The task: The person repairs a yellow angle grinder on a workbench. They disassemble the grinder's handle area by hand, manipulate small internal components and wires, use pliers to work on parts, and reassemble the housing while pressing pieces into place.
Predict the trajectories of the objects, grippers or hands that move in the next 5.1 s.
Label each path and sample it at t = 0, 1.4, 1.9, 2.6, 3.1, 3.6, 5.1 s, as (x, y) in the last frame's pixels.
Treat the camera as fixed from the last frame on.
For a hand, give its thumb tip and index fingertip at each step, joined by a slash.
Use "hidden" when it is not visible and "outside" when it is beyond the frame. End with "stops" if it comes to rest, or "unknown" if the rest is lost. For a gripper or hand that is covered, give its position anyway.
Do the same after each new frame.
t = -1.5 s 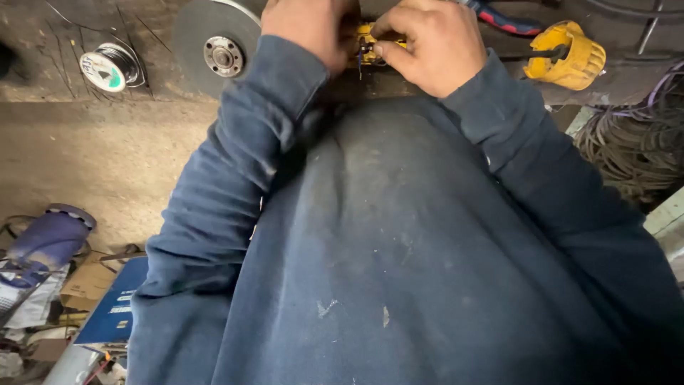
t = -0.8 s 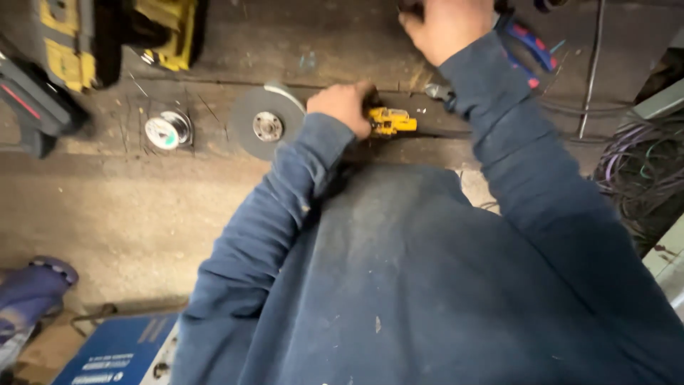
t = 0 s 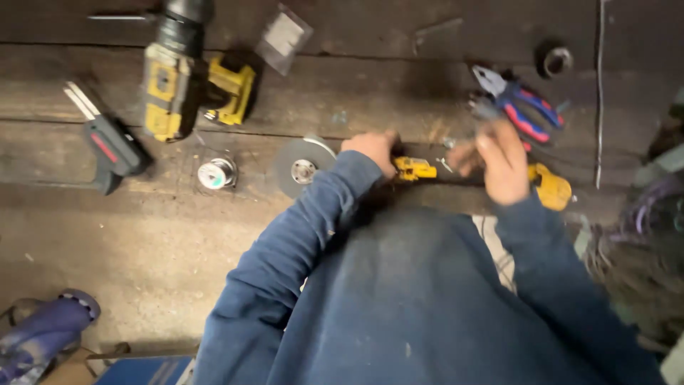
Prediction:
yellow angle grinder: (355, 168) (346, 177) (342, 188) (341, 179) (346, 175) (340, 170) (344, 167)
small black part with blue wire: hidden hidden hidden (391, 190) (392, 186) (387, 178) (390, 224)
right hand: (485, 137)/(477, 130) (435, 190)/(440, 184) (396, 191)/(401, 183) (398, 189)/(403, 181) (399, 190)/(399, 178) (395, 185)/(397, 174) (396, 235)/(398, 225)

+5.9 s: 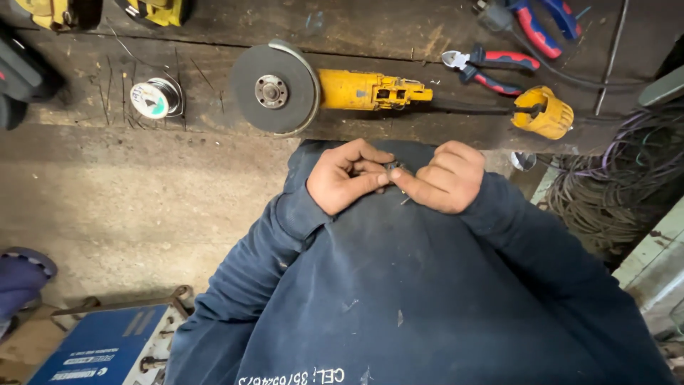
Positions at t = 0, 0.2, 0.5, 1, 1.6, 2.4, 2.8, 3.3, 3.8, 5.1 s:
small black part with blue wire: (392, 169) (391, 169) (391, 169) (348, 168) (349, 139) (398, 147) (398, 146) (392, 141) (377, 126) (373, 118)
left hand: (383, 179)/(387, 163) (375, 169)/(383, 162) (377, 170)/(380, 164) (341, 170)/(338, 166) (339, 148)/(337, 144) (387, 154)/(384, 149) (387, 155)/(386, 147) (383, 150)/(382, 132) (370, 136)/(367, 130) (370, 125)/(365, 115)
right hand: (408, 176)/(394, 176) (403, 172)/(391, 178) (399, 175)/(386, 180) outside (380, 63)/(378, 46) (397, 161)/(394, 146) (397, 156)/(395, 146) (396, 149)/(393, 139) (389, 151)/(392, 133) (382, 135)/(386, 126)

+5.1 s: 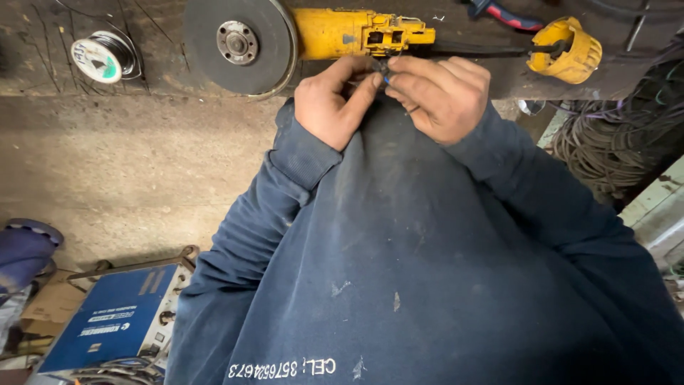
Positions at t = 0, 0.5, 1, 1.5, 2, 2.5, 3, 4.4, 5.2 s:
yellow angle grinder: (308, 34) (308, 34) (308, 34) (308, 34) (305, 33) (304, 27) (306, 25) (311, 38) (294, 50)
small black part with blue wire: (383, 71) (382, 52) (386, 61) (386, 70) (377, 47) (373, 37) (376, 38) hidden (362, 57)
left hand: (378, 80)/(372, 67) (375, 53)/(373, 39) (380, 72)/(379, 49) (382, 84)/(377, 66) (373, 56)/(368, 44) (371, 46)/(367, 38) (372, 50)/(371, 38) (373, 43)/(368, 33) (363, 52)/(351, 27)
right hand: (393, 92)/(398, 81) (393, 68)/(392, 59) (389, 68)/(399, 60) (391, 66)/(404, 57) (383, 58)/(393, 52) (383, 57)/(383, 46) (389, 59)/(385, 48) (395, 67)/(382, 55) (383, 79)/(370, 59)

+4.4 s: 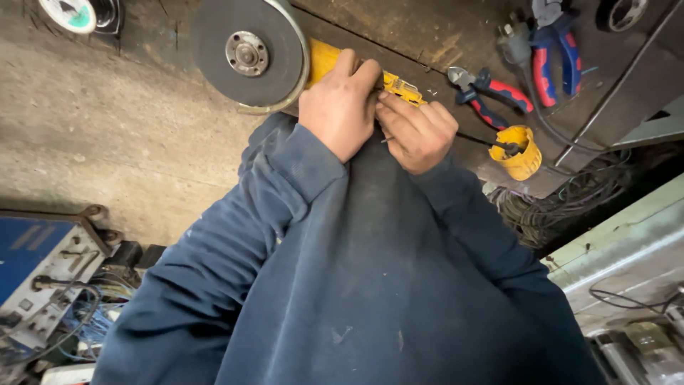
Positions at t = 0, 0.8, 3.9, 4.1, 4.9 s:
yellow angle grinder: (318, 64) (295, 66) (277, 24) (270, 25) (267, 27)
small black part with blue wire: hidden (363, 99) hidden (346, 67) (346, 67)
left hand: (376, 90)/(374, 80) (362, 93)/(357, 67) (321, 92)/(336, 64) (312, 93)/(333, 57) (309, 85)/(328, 52)
right hand: (387, 117)/(381, 104) (374, 124)/(369, 104) unknown

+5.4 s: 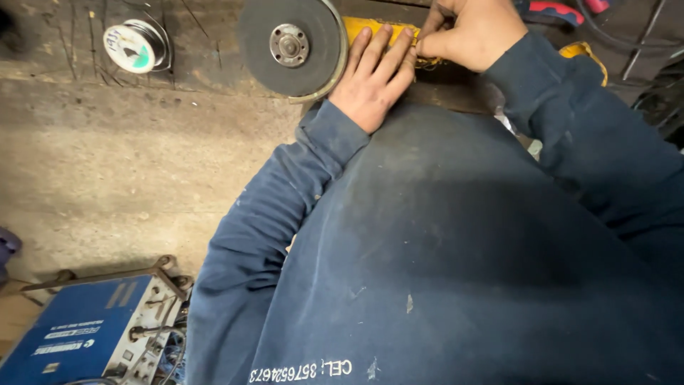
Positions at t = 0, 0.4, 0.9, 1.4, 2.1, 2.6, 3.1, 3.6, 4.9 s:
metal hex key: hidden (425, 29) (427, 28) (483, 20) (486, 39) (446, 14) (451, 26) (454, 30) hidden
right hand: (423, 46)/(429, 36) (419, 47)/(432, 30) (425, 40)/(432, 28) (476, 30)/(473, 18) (502, 15)/(474, 10) (457, 33)/(455, 27) (440, 27)/(438, 24) (435, 31)/(436, 23) (414, 39)/(430, 37)

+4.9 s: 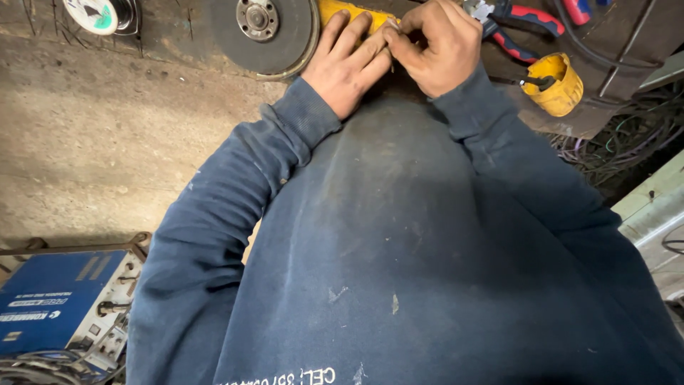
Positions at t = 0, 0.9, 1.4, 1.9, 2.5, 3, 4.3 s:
metal hex key: hidden (416, 13) (438, 14) (461, 14) (463, 48) (436, 32) (420, 17)
right hand: (393, 29)/(409, 28) (393, 21)/(414, 22) (391, 37)/(412, 30) (424, 14)/(431, 15) (443, 44)/(450, 23) (435, 35)/(432, 30) (402, 28)/(412, 28)

